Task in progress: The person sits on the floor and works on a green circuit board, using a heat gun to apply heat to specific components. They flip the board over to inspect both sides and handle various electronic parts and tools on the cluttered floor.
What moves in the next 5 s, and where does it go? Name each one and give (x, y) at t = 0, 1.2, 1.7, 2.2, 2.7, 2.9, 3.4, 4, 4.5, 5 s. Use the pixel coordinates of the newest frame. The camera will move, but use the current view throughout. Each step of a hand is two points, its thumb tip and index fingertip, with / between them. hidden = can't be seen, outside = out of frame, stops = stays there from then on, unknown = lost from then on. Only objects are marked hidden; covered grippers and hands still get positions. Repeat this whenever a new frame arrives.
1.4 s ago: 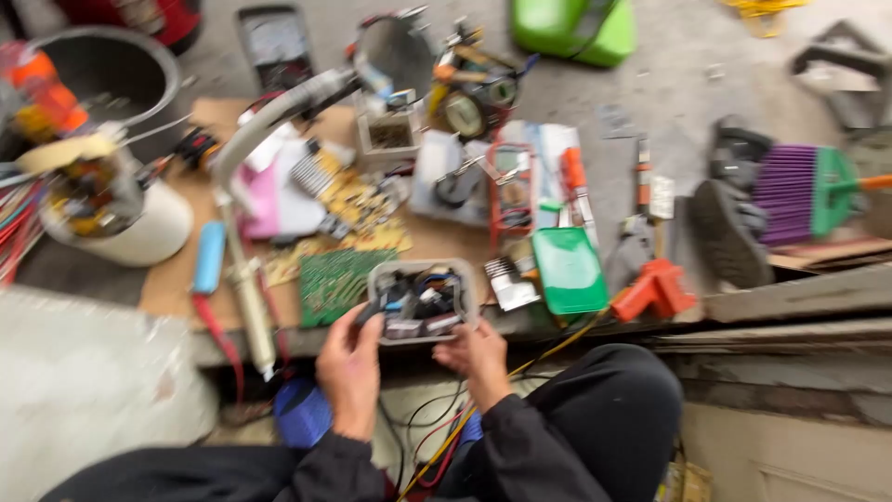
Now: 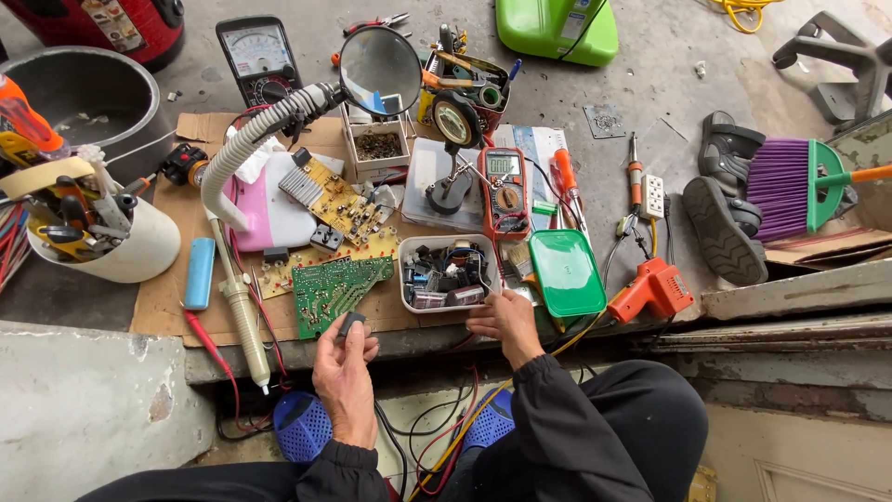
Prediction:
white plastic tub of electronic parts: (449, 273) (454, 296) stops
green circuit board with tan component side: (339, 291) (347, 298) (319, 308) (346, 345) (391, 362) (395, 359) (390, 342) (377, 354) stops
long yellow display circuit board: (321, 261) (321, 261) (321, 261) (333, 290) (359, 310) (355, 313) (366, 329) (379, 298) stops
small black box capacitor: (350, 325) (430, 376) (416, 381) hidden hidden hidden hidden (430, 384) (426, 388) (418, 378)
left hand: (356, 329)/(348, 317) (338, 325)/(306, 327) (303, 332)/(297, 326) (318, 378)/(326, 357) (363, 393)/(371, 374) (374, 397)/(379, 383) (388, 402)/(376, 369) (367, 388)/(374, 367) (371, 382)/(364, 361) (373, 381)/(366, 360)
right hand: (490, 300)/(483, 302) (433, 378)/(433, 356) (415, 384)/(404, 363) (406, 388)/(399, 377) (396, 391)/(397, 408) (405, 380)/(404, 393) (369, 365)/(398, 385) (435, 392)/(433, 366) (433, 380)/(422, 365) (425, 385)/(427, 355)

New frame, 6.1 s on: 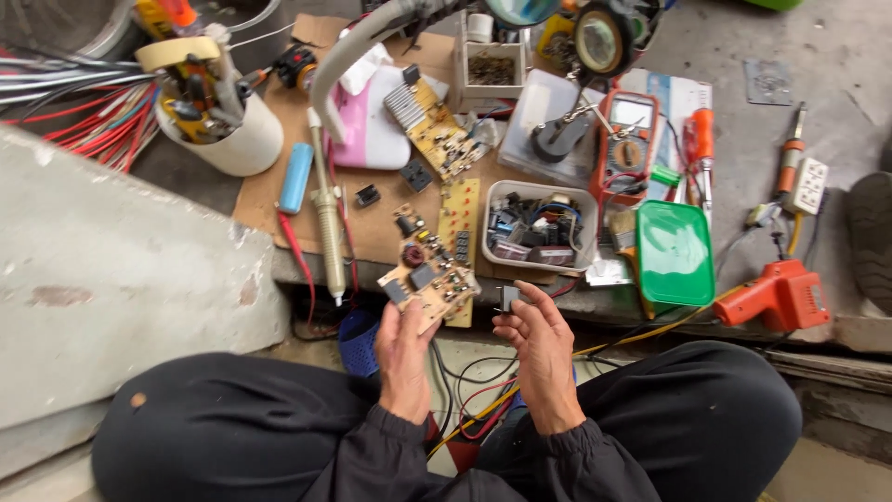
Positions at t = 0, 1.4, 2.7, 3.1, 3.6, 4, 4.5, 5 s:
small black box capacitor: (510, 297) hidden (529, 342) (526, 293) (529, 271) (531, 255) hidden hidden
small black box capacitor: hidden hidden (507, 298) (515, 242) (479, 304) (483, 301) (488, 298) (494, 295)
left hand: (413, 307)/(421, 290) (404, 289)/(411, 276) (415, 296)/(403, 287) (414, 299)/(405, 288) (405, 301)/(412, 290) (404, 299)/(412, 292) (406, 299)/(414, 291) (415, 299)/(419, 284)
right hand: (521, 305)/(518, 284) (523, 204)/(535, 205) (525, 296)/(522, 295) (529, 252)/(524, 249) (493, 312)/(487, 300) (538, 242)/(559, 230) (499, 265)/(512, 236) (493, 303)/(494, 282)

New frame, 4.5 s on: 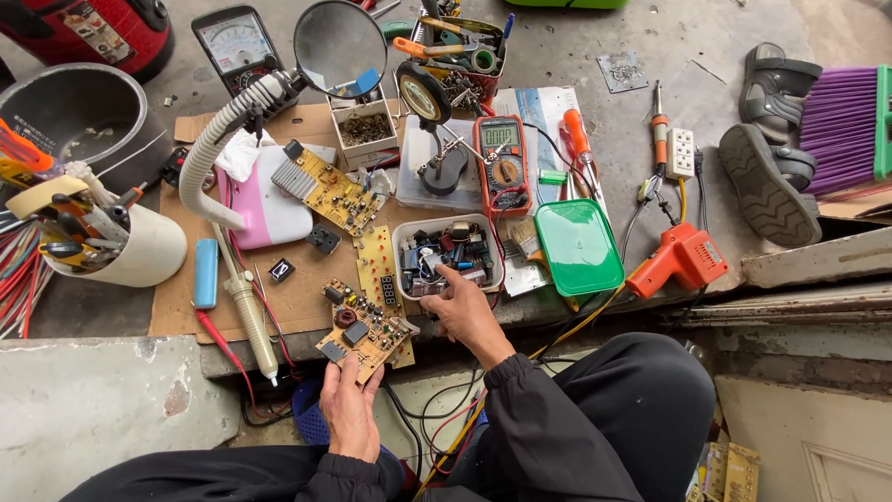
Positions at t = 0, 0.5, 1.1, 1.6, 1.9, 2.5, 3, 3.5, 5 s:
small black box capacitor: (425, 335) (430, 331) (408, 342) (403, 338) (402, 339) (397, 342) (395, 343) (394, 344) (394, 354)
left hand: (348, 359)/(357, 348) (354, 357)/(358, 340) (362, 366)/(369, 348) (372, 356)/(362, 336) (372, 356)/(362, 337) (372, 357)/(362, 337) (375, 355)/(362, 334) (381, 356)/(366, 335) (382, 341)/(358, 362)
right hand: (426, 301)/(436, 269) (429, 339)/(430, 317) (417, 351)/(412, 337) (410, 346)/(413, 330) (407, 346)/(411, 330) (403, 351)/(405, 333) (402, 351)/(403, 332) (403, 351)/(402, 331) (388, 364)/(388, 350)

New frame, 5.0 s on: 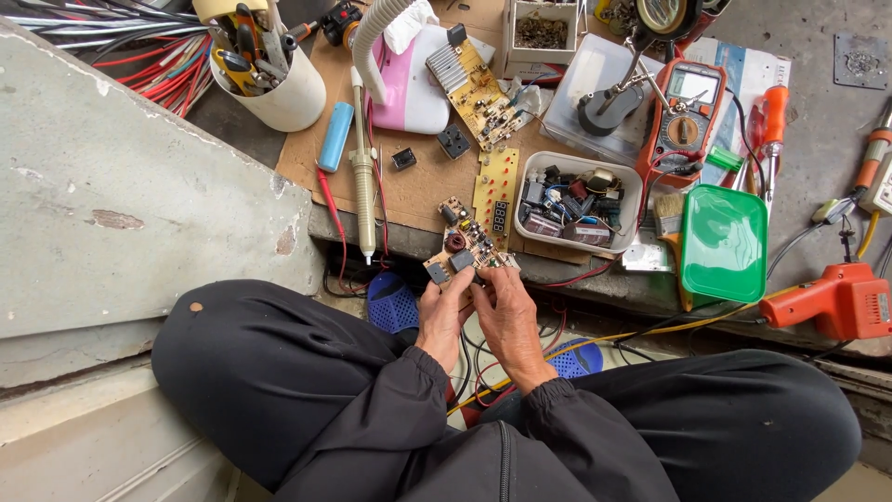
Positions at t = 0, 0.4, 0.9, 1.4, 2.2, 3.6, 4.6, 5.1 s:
left hand: (474, 264)/(434, 276) (480, 266)/(436, 277) (482, 274)/(440, 274) (483, 282)/(457, 271) (483, 284)/(461, 275) (482, 284)/(453, 273) unknown

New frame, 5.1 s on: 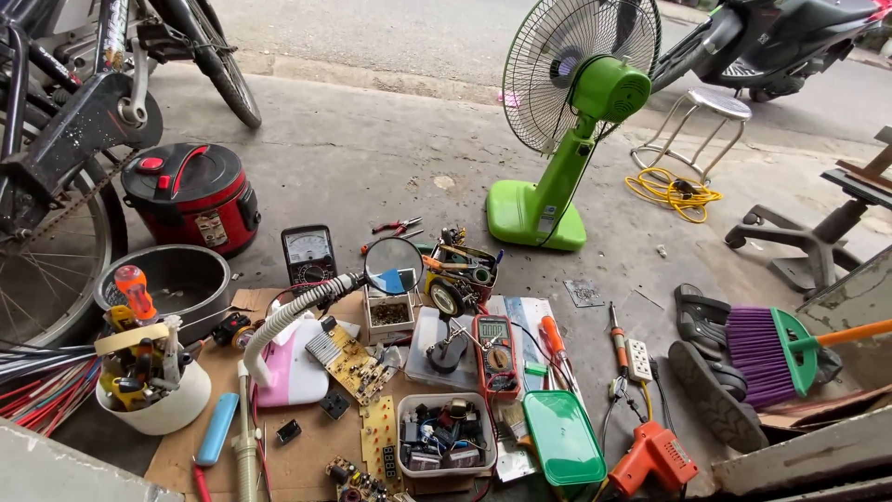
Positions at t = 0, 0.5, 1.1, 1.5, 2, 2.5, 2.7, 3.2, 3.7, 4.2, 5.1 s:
green circuit board with tan component side: hidden outside (357, 483) (356, 475) (355, 475) (356, 475) (355, 474) (360, 480) (365, 472) (379, 468) (321, 391)
long yellow display circuit board: (379, 442) (379, 442) (379, 442) (379, 442) (379, 442) (379, 442) (379, 442) (379, 442) (379, 442) (379, 442) (382, 346)

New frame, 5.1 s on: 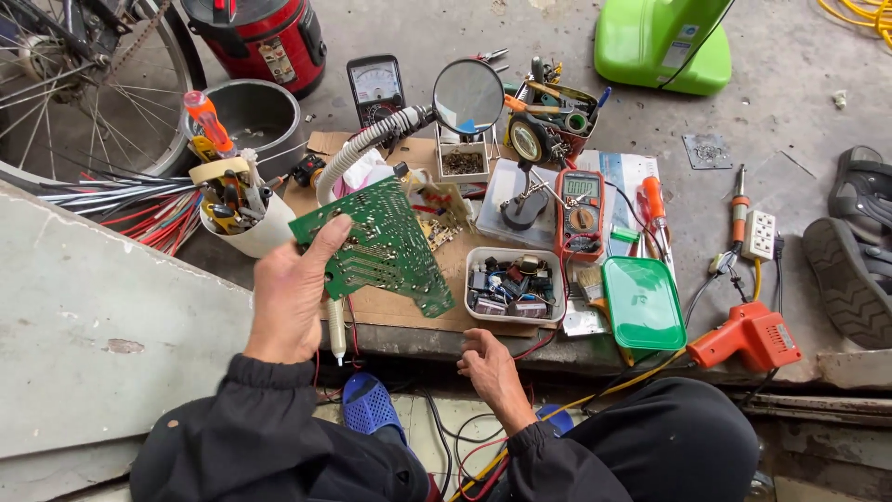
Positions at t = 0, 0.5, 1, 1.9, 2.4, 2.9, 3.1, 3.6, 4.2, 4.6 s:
green circuit board with tan component side: (376, 245) (416, 313) (425, 325) (403, 322) (398, 344) (402, 332) (417, 331) (427, 334) (429, 337) (439, 336)
long yellow display circuit board: (443, 202) (400, 260) (387, 268) (385, 272) (381, 285) (388, 274) (397, 273) (389, 281) (387, 274) (397, 273)
orange soldering gun: (747, 337) (747, 337) (747, 337) (747, 337) (736, 338) (838, 301) (851, 279) (660, 202) (483, 175) (476, 158)
left hand: (339, 228)/(344, 235) (381, 304)/(388, 320) (401, 316)/(410, 320) (380, 321)/(379, 322) (378, 344)/(376, 336) (384, 331)/(384, 330) (402, 328)/(403, 332) (411, 333)/(412, 338) (413, 336)/(398, 336) (428, 340)/(410, 334)
right hand: (471, 356)/(464, 337) (499, 326)/(481, 320) (460, 344)/(457, 343) (795, 319)/(836, 276) (720, 330)/(713, 331) (767, 301)/(787, 280) (761, 276)/(791, 252) (602, 235)/(644, 170) (454, 199)/(461, 199) (452, 188)/(463, 196)

